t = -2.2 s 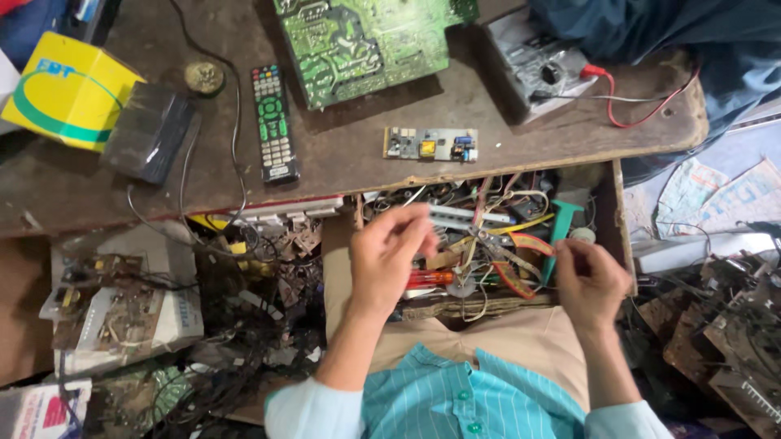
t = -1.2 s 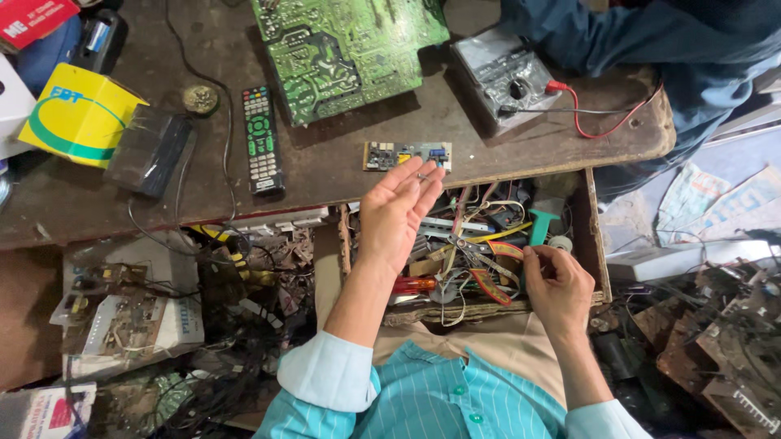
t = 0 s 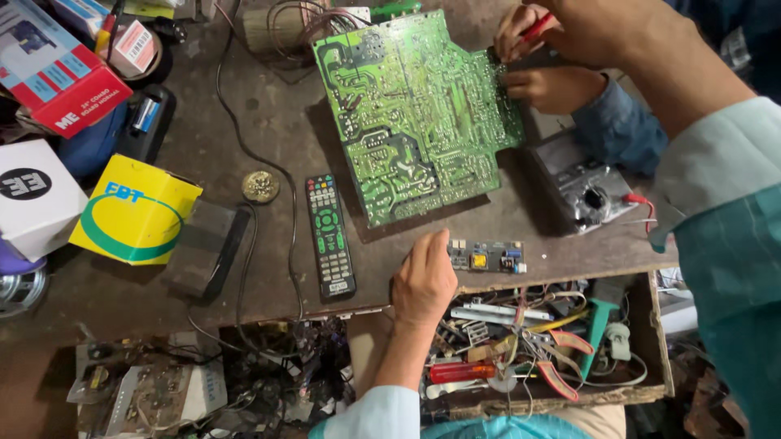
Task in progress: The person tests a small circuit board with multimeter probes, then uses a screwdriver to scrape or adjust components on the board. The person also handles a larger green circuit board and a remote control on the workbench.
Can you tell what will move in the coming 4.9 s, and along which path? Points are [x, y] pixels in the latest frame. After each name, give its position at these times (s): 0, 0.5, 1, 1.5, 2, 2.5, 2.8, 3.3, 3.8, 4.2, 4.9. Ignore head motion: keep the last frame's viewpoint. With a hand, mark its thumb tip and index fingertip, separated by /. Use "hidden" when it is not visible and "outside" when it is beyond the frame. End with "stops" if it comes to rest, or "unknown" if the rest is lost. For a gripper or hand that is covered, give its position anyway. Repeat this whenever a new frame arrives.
red multimeter probe: hidden [555, 17] [538, 56] outside [736, 210] [696, 335] [681, 338] [655, 337] [649, 345] [669, 338] [635, 334]
black multimeter probe: hidden hidden hidden hidden hidden [645, 330] [628, 329] [602, 332] [599, 350] [594, 367] [597, 383]
tiny electronic component: hidden hidden hidden hidden hidden hidden [634, 299] [601, 298] [593, 298] [600, 312] [615, 322]
left hand: [437, 244]/[443, 228] [436, 239]/[440, 227] [435, 240]/[440, 228] [432, 239]/[438, 225] [450, 238]/[444, 217] [622, 275]/[620, 269] [632, 291]/[623, 284] [605, 305]/[597, 289] [598, 310]/[580, 289] [604, 320]/[582, 296] [617, 328]/[599, 309]

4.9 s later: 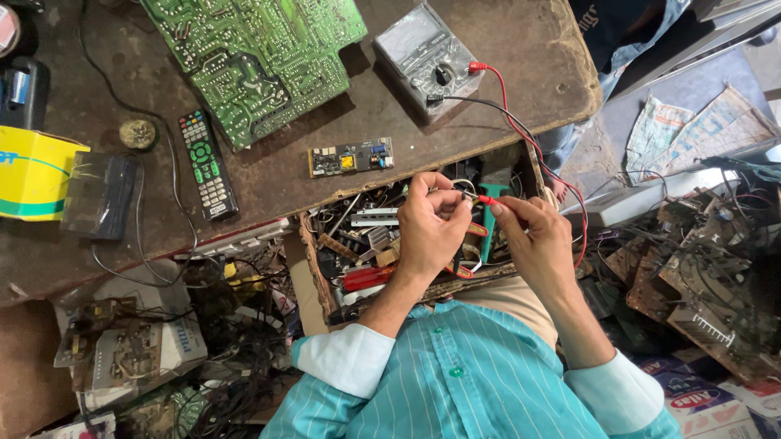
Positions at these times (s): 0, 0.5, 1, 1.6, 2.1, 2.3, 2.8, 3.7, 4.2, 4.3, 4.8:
red multimeter probe: [491, 202] [490, 203] [473, 251] [480, 211] [466, 210] [460, 221] [454, 251] [452, 257] [456, 255] [459, 245] [450, 247]
black multimeter probe: [458, 254] [457, 255] [454, 219] hidden hidden hidden [502, 204] [483, 220] [482, 218] [495, 205] [477, 210]
tiny electronic component: [465, 194] [465, 196] [447, 184] [449, 184] [458, 187] [435, 183] [448, 206] [453, 207] [460, 206] [455, 198] [447, 195]
left hand: [467, 199]/[448, 186] [468, 201]/[449, 189] [450, 187]/[439, 182] [442, 184]/[443, 177] [452, 193]/[450, 186] [435, 185]/[420, 181] [451, 207]/[431, 198] [454, 209]/[435, 203] [459, 211]/[442, 203] [456, 205]/[441, 195] [449, 204]/[438, 184]
right hand: [495, 209]/[499, 201] [495, 210]/[498, 202] [484, 252]/[471, 245] [487, 225]/[476, 219] [470, 225]/[464, 215] [486, 221]/[487, 207] [507, 212]/[502, 197] [479, 223]/[482, 218] [485, 218]/[486, 214] [491, 215]/[487, 209] [475, 219]/[476, 209]

